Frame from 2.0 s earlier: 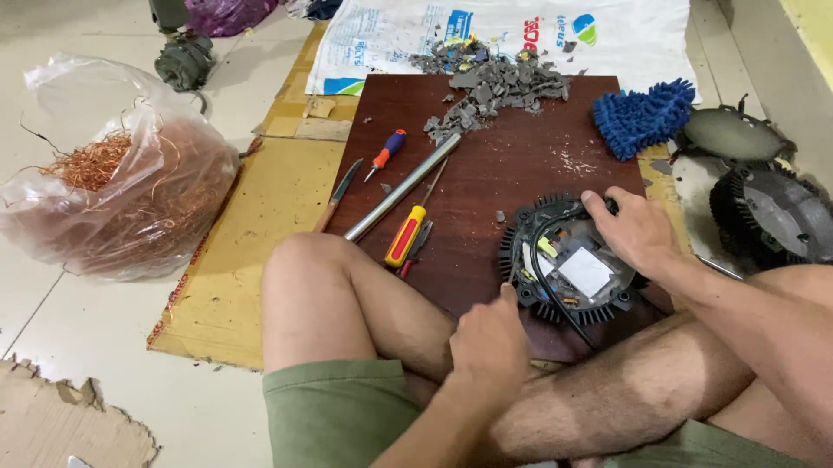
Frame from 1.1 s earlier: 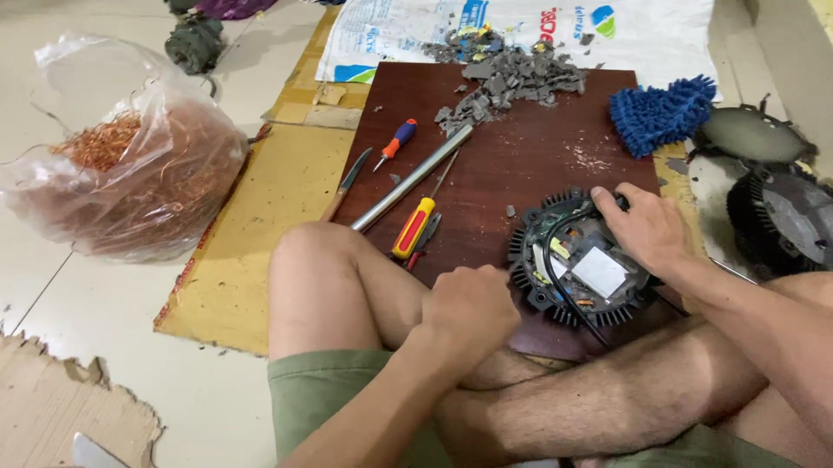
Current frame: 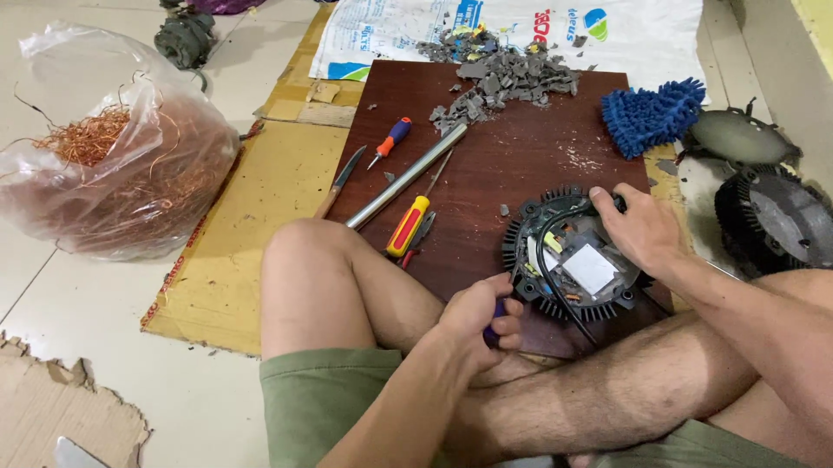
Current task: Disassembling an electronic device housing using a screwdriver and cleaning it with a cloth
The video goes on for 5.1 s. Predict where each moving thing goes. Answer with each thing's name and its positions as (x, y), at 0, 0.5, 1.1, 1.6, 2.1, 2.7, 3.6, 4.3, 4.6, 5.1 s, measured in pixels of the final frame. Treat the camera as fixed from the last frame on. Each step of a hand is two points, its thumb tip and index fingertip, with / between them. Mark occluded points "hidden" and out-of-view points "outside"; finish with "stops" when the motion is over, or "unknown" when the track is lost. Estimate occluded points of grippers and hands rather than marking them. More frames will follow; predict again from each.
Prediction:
long screwdriver with purple handle: (497, 312) (503, 306) (510, 299) (512, 296) (514, 292) (502, 280) (498, 294) (508, 297) (499, 292) hidden
left hand: (510, 288)/(510, 282) (506, 320)/(509, 274) (510, 308)/(510, 280) (515, 284)/(519, 288) (516, 320)/(515, 303) (500, 289)/(504, 284) (494, 314)/(497, 295) (504, 320)/(510, 306) (492, 316)/(498, 298) (488, 269)/(495, 284)
right hand: (595, 189)/(612, 214) (610, 184)/(620, 215) (598, 182)/(612, 198) (584, 189)/(604, 210) (589, 185)/(608, 214) (597, 185)/(608, 198) (593, 187)/(608, 213) (594, 192)/(615, 225) (591, 191)/(610, 223) (592, 191)/(603, 211)

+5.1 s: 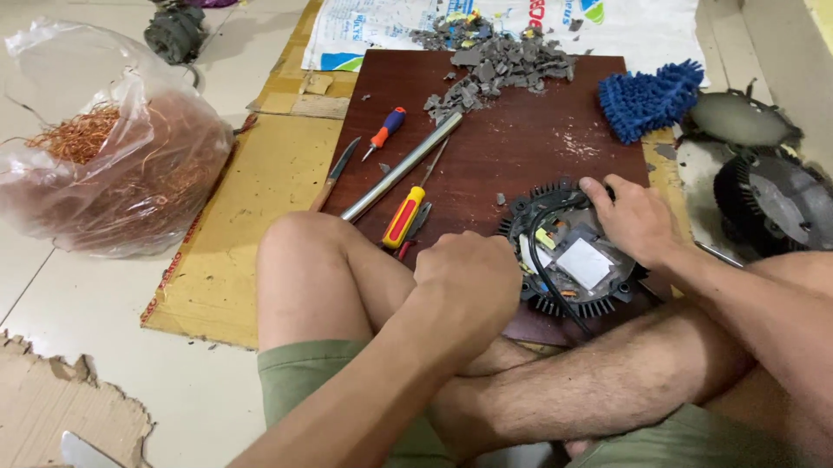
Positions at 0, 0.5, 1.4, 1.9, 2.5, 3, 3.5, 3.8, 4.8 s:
long screwdriver with purple handle: hidden hidden hidden hidden (499, 303) (499, 294) (500, 285) (508, 276) (491, 267)
left hand: (481, 257)/(489, 273) (509, 261)/(515, 265) (515, 330)/(498, 280) (464, 277)/(495, 277) (501, 322)/(507, 306) (469, 287)/(479, 285) (497, 293)/(502, 294) (507, 314)/(499, 286) (488, 283)/(491, 272)
right hand: (588, 178)/(600, 198) (585, 177)/(598, 196) (597, 179)/(613, 212) (576, 186)/(592, 207) (573, 185)/(593, 204) (595, 183)/(613, 218) (587, 183)/(606, 195) (596, 182)/(615, 196) (550, 183)/(559, 174)

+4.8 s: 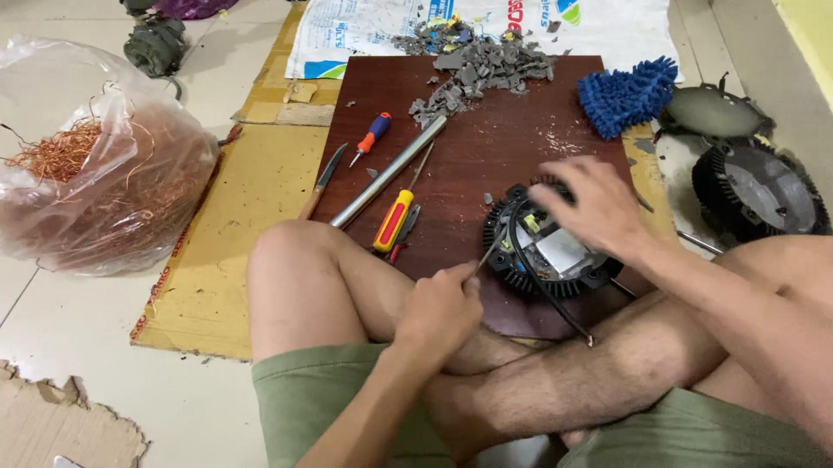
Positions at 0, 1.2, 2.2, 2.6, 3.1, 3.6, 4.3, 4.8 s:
round black finned device housing with cable: (552, 239) (553, 242) (551, 252) (555, 265) (551, 256) (551, 247) (552, 253) (553, 255)
long screwdriver with purple handle: (479, 265) (492, 266) (491, 262) (487, 271) (482, 281) (502, 284) (506, 268) (509, 274)
left hand: (476, 282)/(480, 271) (468, 283)/(464, 290) (457, 260)/(458, 267) (473, 270)/(474, 279) (474, 299)/(480, 289) (493, 309)/(503, 310) (491, 281)/(495, 280) (490, 282)/(495, 285)
right hand: (532, 181)/(540, 171) (553, 203)/(597, 185) (547, 205)/(583, 188) (538, 220)/(565, 197) (540, 213)/(581, 194) (555, 204)/(585, 189) (546, 206)/(578, 189) (549, 207)/(577, 190)

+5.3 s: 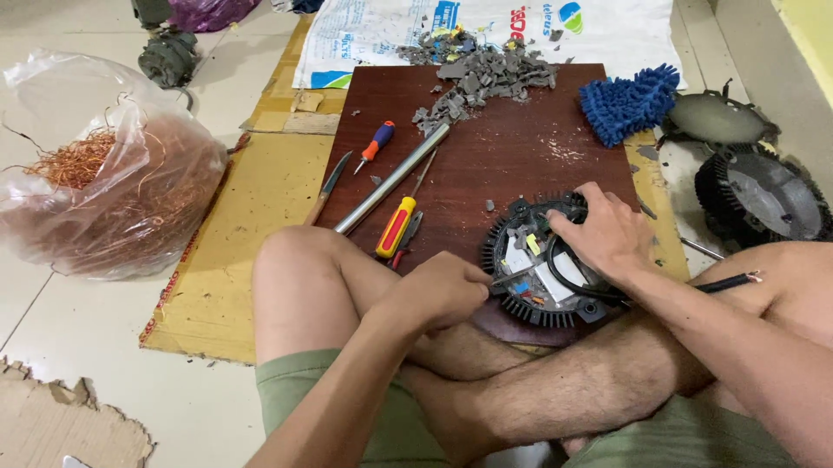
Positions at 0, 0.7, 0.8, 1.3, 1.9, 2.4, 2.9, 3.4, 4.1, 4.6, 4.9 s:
long screwdriver with purple handle: (495, 283) (502, 276) (503, 275) (508, 270) (503, 280) (503, 275) (502, 270) (502, 264) (495, 251) (490, 241) (487, 235)
left hand: (484, 296)/(493, 293) (533, 303)/(537, 310) (529, 301)/(532, 304) (481, 279)/(478, 291) (489, 285)/(501, 281) (565, 313)/(553, 301) (509, 290)/(508, 274) (484, 293)/(498, 285) (492, 261)/(491, 261) (484, 272)/(487, 239) (479, 244)/(488, 239)
right hand: (547, 214)/(576, 198) (551, 214)/(586, 198) (556, 210)/(589, 195) (559, 204)/(594, 194) (560, 205)/(591, 197) (564, 207)/(597, 200) (566, 207)/(603, 198) (554, 213)/(589, 202) (552, 215)/(587, 199) (568, 206)/(598, 198) (561, 212)/(592, 198)

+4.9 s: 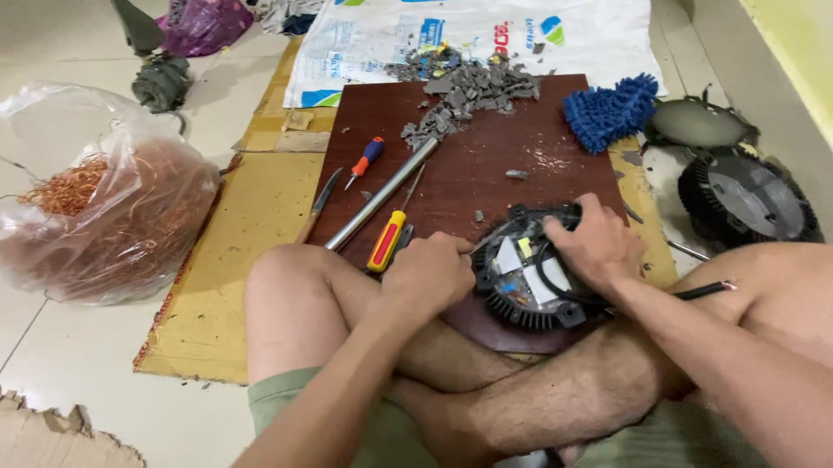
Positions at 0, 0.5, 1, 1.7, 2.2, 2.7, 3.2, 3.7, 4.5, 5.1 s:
long screwdriver with purple handle: (472, 248) (475, 259) (477, 269) (473, 260) (482, 266) (476, 274) (481, 274) (483, 282) (458, 278) (459, 293)
left hand: (465, 257)/(474, 252) (457, 268)/(470, 265) (466, 285)/(479, 274) (465, 272)/(476, 262) (470, 280)/(484, 268) (463, 286)/(474, 277) (465, 296)/(479, 277) (456, 315)/(474, 285) (446, 301)/(457, 287) (453, 304)/(462, 294)
right hand: (545, 222)/(576, 207) (532, 235)/(553, 216) (529, 231)/(551, 214) (533, 231)/(550, 214) (533, 232)/(551, 217) (535, 232)/(553, 217) stops

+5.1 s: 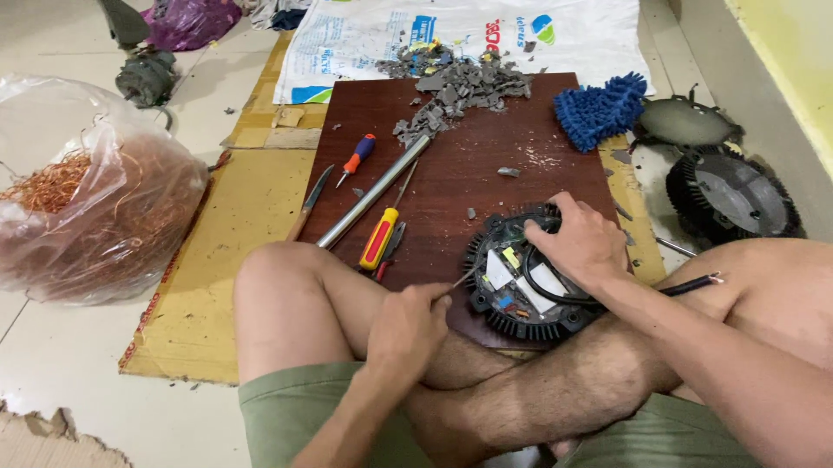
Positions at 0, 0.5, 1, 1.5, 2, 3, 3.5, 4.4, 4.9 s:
round black finned device housing with cable: (532, 274) (533, 272) (535, 272) (539, 245) stops
long screwdriver with purple handle: (450, 289) (448, 287) (446, 304) (476, 301) (474, 292) (477, 281) hidden hidden hidden
left hand: (444, 299)/(453, 289) (442, 301)/(447, 284) (449, 315)/(453, 293) (463, 320)/(473, 312) (453, 328)/(462, 283) (456, 295)/(459, 300) (459, 264)/(458, 267) (486, 238)/(476, 247) (523, 313)/(516, 316)
right hand: (524, 222)/(549, 209) (525, 223)/(550, 209) (552, 203)/(560, 234) (589, 190)/(597, 220) (590, 187)/(598, 214) (583, 188)/(602, 204) (559, 193)/(587, 196) (552, 189)/(570, 193) (567, 183)/(575, 192)

